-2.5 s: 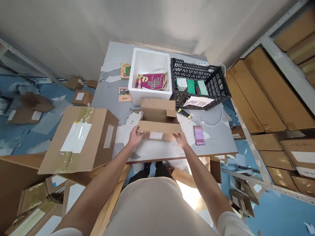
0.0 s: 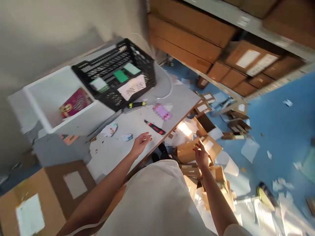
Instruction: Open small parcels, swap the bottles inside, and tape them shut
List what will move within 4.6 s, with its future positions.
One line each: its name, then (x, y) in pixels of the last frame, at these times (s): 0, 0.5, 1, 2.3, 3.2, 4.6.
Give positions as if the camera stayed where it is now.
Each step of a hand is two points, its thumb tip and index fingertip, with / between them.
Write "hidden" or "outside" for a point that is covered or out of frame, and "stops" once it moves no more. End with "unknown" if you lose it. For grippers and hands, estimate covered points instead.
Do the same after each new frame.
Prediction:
larger taped cardboard parcel with white labels: (44, 203) (44, 203) (44, 203) (40, 217) (117, 144) (120, 144)
white paper scrap with colored print: (110, 130) (106, 130) (122, 129) hidden hidden hidden
crumpled white paper scrap: (127, 137) (121, 136) (156, 133) hidden hidden hidden
left hand: (151, 138)/(149, 134) (115, 139)/(108, 134) (131, 133)/(129, 130) outside unknown
right hand: (196, 149)/(197, 141) (131, 140)/(127, 131) (158, 141)/(158, 136) (53, 173)/(51, 164) (136, 142)/(140, 134) (132, 125)/(137, 128)

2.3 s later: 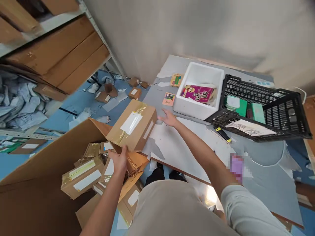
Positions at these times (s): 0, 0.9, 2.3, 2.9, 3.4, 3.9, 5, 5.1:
larger taped cardboard parcel with white labels: (133, 126) (191, 145) (191, 147) (189, 144) (190, 144) (191, 149) (190, 141) (191, 143)
right hand: (160, 118)/(162, 111) (212, 169)/(217, 166) (222, 154)/(216, 157) (220, 159)/(215, 155) (206, 170)/(208, 160) (222, 155)/(216, 159) (208, 166)/(208, 160) (214, 161)/(211, 158)

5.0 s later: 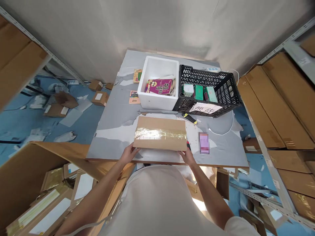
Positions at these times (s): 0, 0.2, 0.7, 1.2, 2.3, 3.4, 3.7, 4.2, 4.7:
red and black utility knife: (188, 146) (188, 146) (188, 146) (188, 146) (188, 146) (143, 139) (145, 139) (158, 139) (201, 138)
left hand: (141, 149)/(141, 143) (139, 141)/(139, 138) (141, 126)/(139, 133) (138, 149)/(138, 141) (142, 138)/(139, 132) (150, 145)/(150, 139) stops
right hand: (179, 151)/(179, 145) (182, 144)/(181, 143) (181, 131)/(181, 140) (182, 152)/(181, 143) (191, 136)/(187, 139) (159, 136)/(147, 132) (161, 135)/(147, 132) (165, 135)/(154, 134) (212, 139)/(197, 135)

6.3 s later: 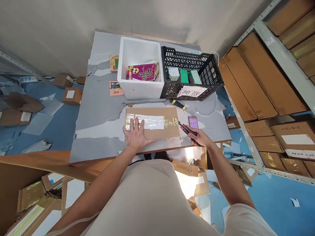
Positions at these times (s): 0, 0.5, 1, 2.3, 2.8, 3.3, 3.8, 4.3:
larger taped cardboard parcel with white labels: (152, 123) (152, 123) (152, 123) (144, 119) (147, 119) (148, 123) (148, 120) (148, 120)
red and black utility knife: (189, 133) (192, 141) (193, 146) (171, 148) (173, 136) (179, 117) (183, 126) (184, 126)
left hand: (155, 140)/(145, 121) (153, 137)/(146, 121) (157, 136)/(145, 119) (128, 108)/(121, 99) (121, 110)/(118, 106) (121, 138)/(120, 136) (149, 137)/(139, 116) (150, 139)/(138, 118)
right hand: (189, 135)/(186, 127) (191, 142)/(188, 132) (192, 145)/(192, 136) (173, 145)/(171, 143) (175, 134)/(174, 130) (180, 115)/(179, 115) (182, 126)/(182, 118) (183, 126)/(182, 118)

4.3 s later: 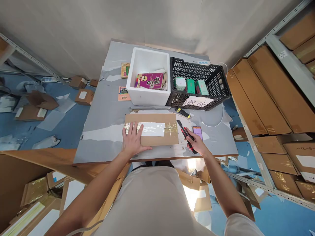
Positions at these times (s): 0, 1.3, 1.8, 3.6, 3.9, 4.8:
larger taped cardboard parcel with white labels: (151, 129) (151, 129) (151, 129) (158, 137) (158, 129) (158, 128)
red and black utility knife: (188, 137) (192, 138) (189, 135) (190, 133) (187, 126) (184, 142)
left hand: (151, 148)/(142, 125) (152, 146)/(143, 124) (153, 147)/(142, 124) (134, 130)/(134, 130) (138, 122)/(137, 124) (136, 144)/(136, 140)
right hand: (186, 137)/(186, 128) (190, 140)/(189, 130) (186, 135)/(185, 126) (185, 134)/(189, 134) (183, 126)/(186, 127) (178, 144)/(183, 144)

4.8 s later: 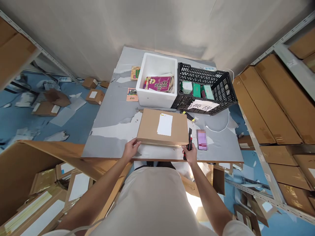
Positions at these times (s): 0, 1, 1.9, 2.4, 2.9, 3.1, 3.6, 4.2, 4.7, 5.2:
larger taped cardboard parcel with white labels: (163, 128) (163, 136) stops
red and black utility knife: (188, 144) (157, 132) (158, 134) (153, 132) (157, 135) (163, 134) (205, 138) (198, 145) (202, 145) (208, 149)
left hand: (142, 142)/(141, 139) (154, 152)/(153, 140) (155, 152)/(153, 140) (155, 151)/(153, 139) (156, 152)/(153, 139) (156, 152)/(153, 139) (156, 150)/(153, 139) (171, 152)/(165, 132) unknown
right hand: (182, 145)/(187, 146) (165, 137)/(160, 130) (161, 137)/(149, 133) (161, 133)/(148, 132) (165, 135)/(154, 134) (171, 134)/(161, 135) (213, 143)/(201, 135) (200, 146)/(197, 138) (200, 146)/(194, 137) (209, 152)/(204, 148)

